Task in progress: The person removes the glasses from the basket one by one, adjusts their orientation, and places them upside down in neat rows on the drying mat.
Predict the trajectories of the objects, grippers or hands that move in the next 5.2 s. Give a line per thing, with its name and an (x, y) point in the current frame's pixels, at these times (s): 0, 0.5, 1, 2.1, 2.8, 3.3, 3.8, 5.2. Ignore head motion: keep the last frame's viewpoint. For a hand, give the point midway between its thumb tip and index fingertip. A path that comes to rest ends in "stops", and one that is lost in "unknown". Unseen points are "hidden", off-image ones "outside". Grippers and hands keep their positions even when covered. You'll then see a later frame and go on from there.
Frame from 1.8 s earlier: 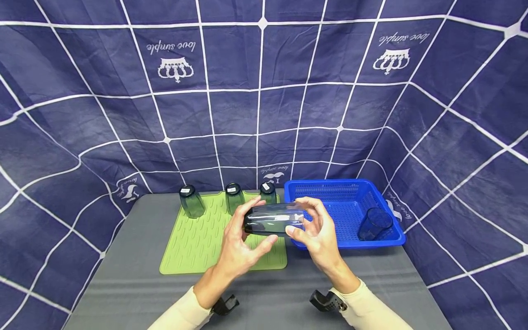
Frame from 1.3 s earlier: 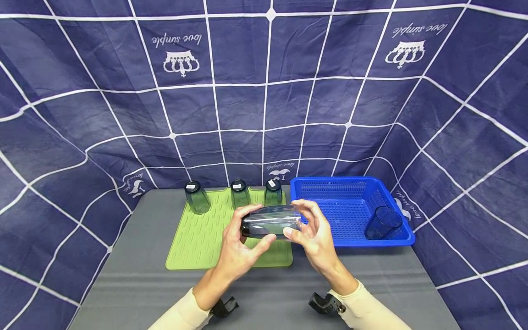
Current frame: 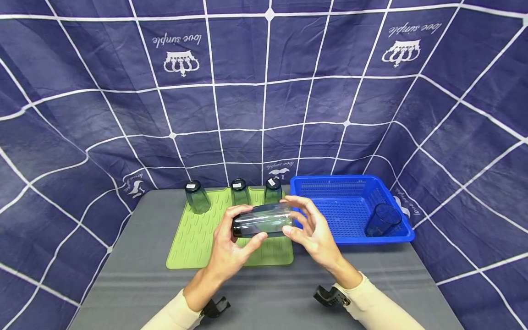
dark translucent drinking glass: (262, 221) (261, 220) (253, 218) (232, 210) (221, 209) (215, 209) (207, 207) (189, 209)
left hand: (254, 225) (252, 223) (244, 220) (222, 213) (208, 209) (201, 210) (195, 208) (178, 204)
right hand: (282, 215) (292, 213) (302, 209) (337, 200) (356, 199) (366, 200) (375, 199) (391, 200)

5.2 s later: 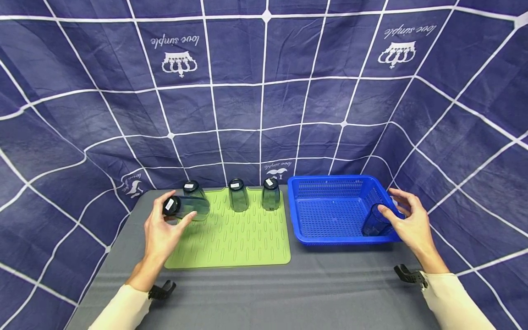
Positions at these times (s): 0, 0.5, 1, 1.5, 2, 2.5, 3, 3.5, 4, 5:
left hand: (176, 204) (176, 204) (177, 206) (180, 208) (182, 209) (185, 207) stops
right hand: (386, 199) (385, 202) (383, 206) (382, 208) (380, 211) stops

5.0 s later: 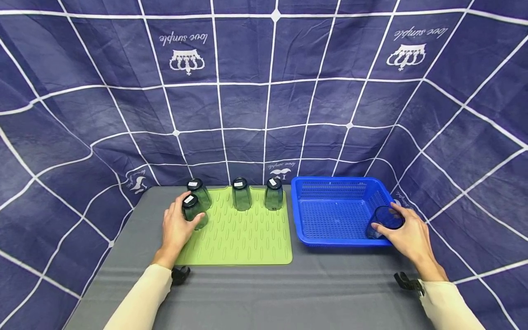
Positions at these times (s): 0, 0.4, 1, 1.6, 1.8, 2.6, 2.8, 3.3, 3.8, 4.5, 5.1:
dark translucent drinking glass: (384, 223) (385, 222) (383, 218) (377, 215) (375, 212) (368, 209) (364, 209) (356, 208) (348, 208) (332, 209) (321, 215)
left hand: (190, 205) (191, 205) (190, 206) (189, 205) (188, 204) (187, 202) (189, 202) (199, 199) (210, 200) (220, 202) (231, 204)
right hand: (384, 217) (385, 217) (386, 213) (381, 211) (379, 208) (373, 207) (370, 207) (362, 205) (354, 206) (337, 207) (324, 209)

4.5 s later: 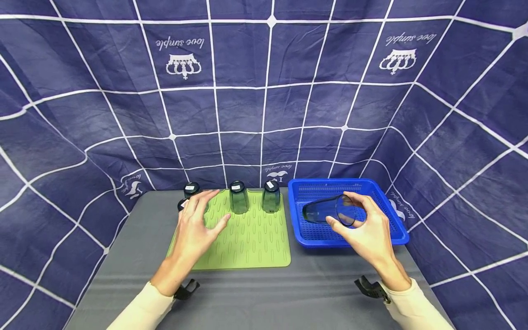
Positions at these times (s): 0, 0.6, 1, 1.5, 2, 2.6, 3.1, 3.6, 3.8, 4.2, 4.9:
dark translucent drinking glass: (330, 210) (319, 216) (311, 217) (300, 219) (288, 219) (281, 219) (277, 218) (279, 220) (279, 221) (277, 223) (269, 224)
left hand: (218, 205) (230, 207) (241, 210) (251, 213) (260, 217) (267, 219) (269, 217) (274, 222) (275, 223) (272, 225) (264, 226)
right hand: (335, 208) (322, 210) (315, 214) (306, 215) (297, 215) (295, 216) (294, 213) (293, 214) (294, 214) (292, 216) (300, 213)

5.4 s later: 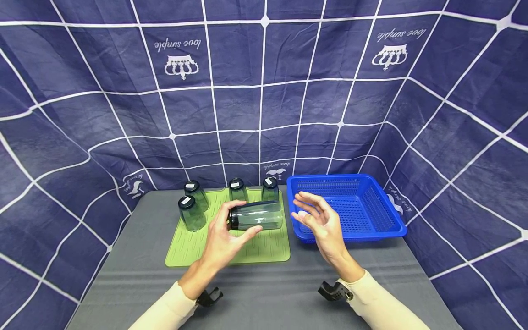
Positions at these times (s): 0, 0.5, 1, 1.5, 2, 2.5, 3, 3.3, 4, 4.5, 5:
dark translucent drinking glass: (256, 216) (250, 217) (245, 217) (241, 215) (237, 215) (235, 215) (233, 216) (232, 217) (233, 214) stops
left hand: (249, 218) (243, 218) (237, 216) (234, 214) (231, 212) (230, 212) (229, 212) (229, 211) (232, 207) (233, 206) (237, 205)
right hand: (299, 206) (302, 206) (307, 207) (311, 207) (314, 207) (318, 205) (320, 205) (320, 207) (323, 212) stops

